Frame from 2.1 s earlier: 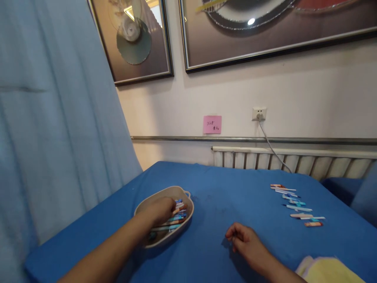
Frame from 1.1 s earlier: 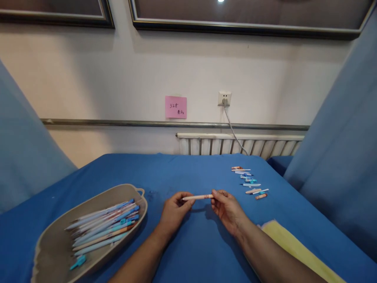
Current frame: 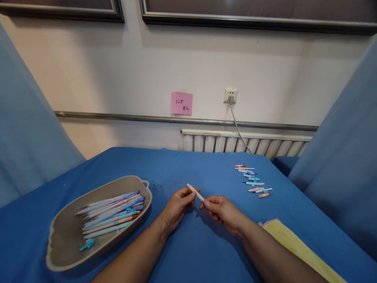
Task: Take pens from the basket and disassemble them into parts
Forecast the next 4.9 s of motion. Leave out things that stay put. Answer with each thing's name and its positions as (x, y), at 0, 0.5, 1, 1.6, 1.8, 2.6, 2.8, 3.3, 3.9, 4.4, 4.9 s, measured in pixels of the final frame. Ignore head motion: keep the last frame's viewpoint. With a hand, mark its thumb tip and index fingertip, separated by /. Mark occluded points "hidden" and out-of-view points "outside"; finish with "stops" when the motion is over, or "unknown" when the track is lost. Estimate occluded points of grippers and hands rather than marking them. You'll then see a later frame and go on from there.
peach pen (front barrel): (196, 193) (196, 192) (195, 195) (195, 194) (195, 192) (194, 193) (196, 193) (195, 194) (194, 196) (187, 191) (193, 193)
peach pen top half: hidden hidden hidden hidden hidden hidden hidden hidden hidden (210, 202) (215, 193)
left hand: (197, 194)/(199, 191) (198, 191)/(199, 191) (198, 193)/(199, 194) (199, 191)/(199, 195) (198, 192)/(201, 190) (196, 189)/(198, 191) (198, 192)/(198, 187) (197, 191)/(196, 191) (194, 187)/(193, 188) (187, 183)/(184, 185) (193, 187)/(188, 186)
right hand: (203, 201)/(201, 209) (201, 199)/(204, 209) (203, 202)/(203, 212) (203, 203)/(203, 209) (202, 203)/(204, 213) (199, 201)/(201, 213) (202, 200)/(203, 211) (203, 204)/(203, 212) (205, 205)/(204, 211) (206, 203)/(209, 211) (209, 194)/(214, 201)

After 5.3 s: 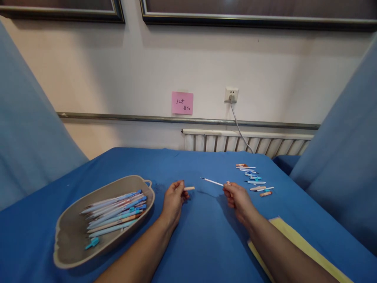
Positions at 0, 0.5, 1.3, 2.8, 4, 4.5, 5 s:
peach pen (front barrel): (188, 189) (193, 223) (190, 230) (196, 225) (195, 229) (198, 224) (203, 228)
peach pen top half: (228, 183) (213, 194) (208, 204) (223, 192) (237, 186) (270, 191) (268, 190)
white pen refill: (213, 182) (198, 192) (200, 201) (200, 198) (204, 201) (209, 198) (214, 199)
left hand: (185, 181)/(184, 184) (204, 194)/(205, 191) (209, 199)/(207, 207) (208, 195)/(205, 200) (212, 198)/(209, 205) (215, 195)/(210, 203) (219, 195)/(214, 207)
right hand: (223, 183)/(226, 190) (209, 195)/(211, 201) (210, 201)/(212, 199) (223, 188)/(224, 187) (242, 179)/(243, 182) (272, 188)/(279, 190) (266, 189)/(268, 187)

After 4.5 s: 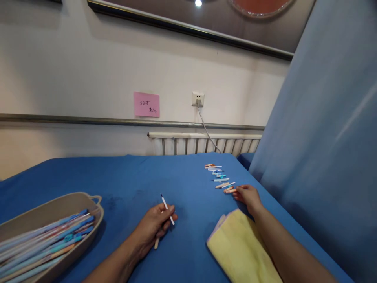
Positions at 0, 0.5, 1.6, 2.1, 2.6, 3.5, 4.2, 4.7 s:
peach pen (front barrel): (157, 243) (161, 246) (175, 254) (174, 259) (178, 248) (182, 231) (232, 197) (233, 196)
white pen refill: (168, 210) (171, 212) (185, 220) (193, 226) (198, 235) (227, 202) stops
left hand: (177, 205)/(173, 214) (181, 205)/(177, 218) (194, 213)/(195, 218) (201, 221)/(202, 229) (207, 236)/(207, 242) (185, 208)/(188, 204) (192, 214)/(195, 210) (196, 221)/(197, 218)
right hand: (234, 187)/(239, 188) (227, 189)/(229, 188) (232, 193)/(232, 194) (209, 209)/(205, 201) (203, 212)/(207, 211) (198, 229)/(200, 222) (231, 199)/(230, 201) (234, 195)/(230, 193)

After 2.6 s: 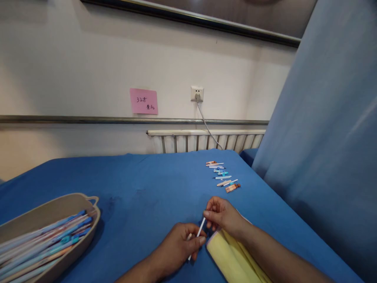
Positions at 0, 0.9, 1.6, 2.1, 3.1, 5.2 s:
peach pen (front barrel): (176, 251) (181, 233) (233, 196) (235, 194) (235, 201) (235, 201)
white pen refill: (198, 235) (228, 200) stops
left hand: (207, 238)/(207, 244) (183, 208)/(187, 204) (191, 215)/(195, 210) (195, 223)/(197, 219) (193, 232)/(195, 226) outside
right hand: (202, 213)/(207, 211) (197, 230)/(200, 223) (233, 198)/(232, 200) (236, 193)/(232, 191) (237, 241)/(236, 218) (155, 249)/(162, 257)

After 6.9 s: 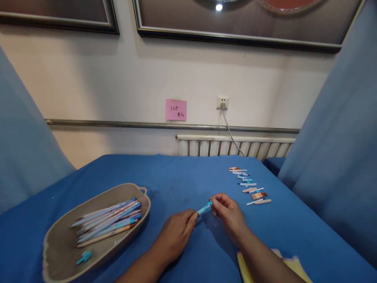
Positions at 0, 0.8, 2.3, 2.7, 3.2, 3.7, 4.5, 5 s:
light blue pen (front barrel): (202, 210) (199, 216) (201, 213) (200, 216) (203, 217) (203, 217) (199, 222) (195, 218)
right hand: (214, 200)/(211, 202) (206, 208)/(207, 211) (210, 205)/(207, 207) (207, 207)/(204, 210) (209, 207)/(204, 211) (207, 209)/(203, 213) (214, 198)/(210, 203) (212, 201)/(208, 206)

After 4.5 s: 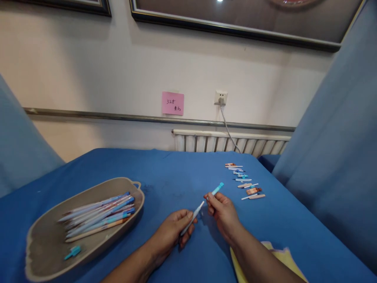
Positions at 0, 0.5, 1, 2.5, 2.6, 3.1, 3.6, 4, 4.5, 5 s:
light blue pen (front barrel): (193, 217) (189, 213) (197, 213) (185, 217) (189, 224) (206, 228) (228, 224) (266, 200) (266, 195) (265, 193)
turquoise pen top half: (217, 189) (216, 191) (215, 191) (212, 199) (213, 198) (236, 176) (271, 178) (283, 179) (289, 181) (285, 176)
left hand: (194, 211)/(196, 222) (192, 209)/(192, 219) (195, 214)/(191, 225) (189, 223)/(187, 228) (192, 229)/(192, 233) (204, 232)/(204, 234) (218, 228)/(218, 228) (255, 202)/(254, 199) (261, 199)/(257, 192) (260, 198)/(257, 193)
right hand: (210, 193)/(205, 198) (207, 197)/(203, 201) (209, 196)/(206, 202) (205, 210)/(207, 213) (206, 206)/(209, 210) (226, 179)/(223, 183) (261, 179)/(259, 183) (271, 177)/(270, 181) (275, 177)/(275, 180) (272, 172)/(270, 176)

